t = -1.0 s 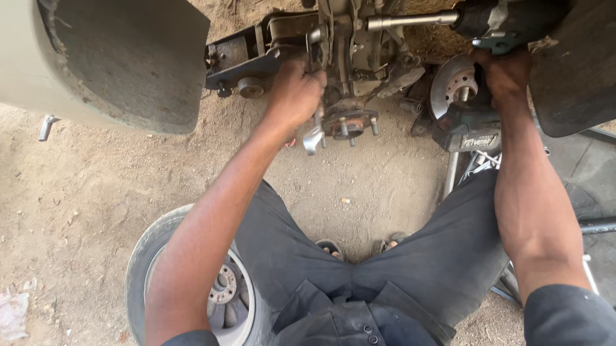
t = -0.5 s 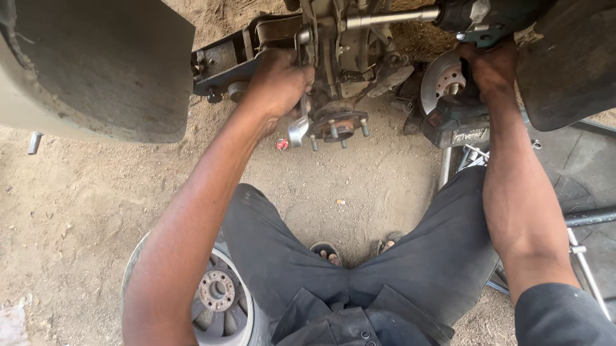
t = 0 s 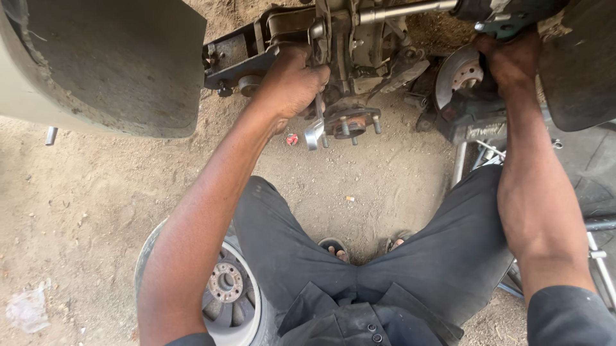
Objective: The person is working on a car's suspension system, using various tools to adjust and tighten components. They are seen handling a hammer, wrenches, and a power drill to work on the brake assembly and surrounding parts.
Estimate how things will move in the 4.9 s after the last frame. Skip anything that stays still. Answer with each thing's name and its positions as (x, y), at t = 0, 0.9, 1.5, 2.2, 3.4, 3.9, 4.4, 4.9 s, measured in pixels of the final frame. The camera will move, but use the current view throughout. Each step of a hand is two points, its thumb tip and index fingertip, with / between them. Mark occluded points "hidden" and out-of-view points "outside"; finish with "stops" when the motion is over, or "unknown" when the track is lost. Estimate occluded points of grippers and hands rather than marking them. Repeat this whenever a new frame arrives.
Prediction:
cordless impact wrench with long socket: (501, 13) (487, 22) (493, 20) (492, 22) (507, 61) (518, 145) (576, 237) (574, 259)
long silver ring spanner: (317, 96) (312, 96) (306, 89) (310, 89) (329, 92) (325, 92) (311, 115) (288, 98)
left hand: (325, 79)/(324, 77) (321, 80)/(317, 78) (316, 81)/(310, 62) (323, 73)/(320, 76) (339, 68)/(327, 80) (333, 66)/(322, 81) (327, 87)/(333, 95) (312, 95)/(311, 88)
right hand: (475, 44)/(501, 18) (473, 45)/(495, 14) (473, 44)/(498, 13) (465, 46)/(494, 14) (481, 85)/(484, 83) (508, 169)/(516, 164) (534, 188)/(546, 188) (388, 109)/(375, 111)

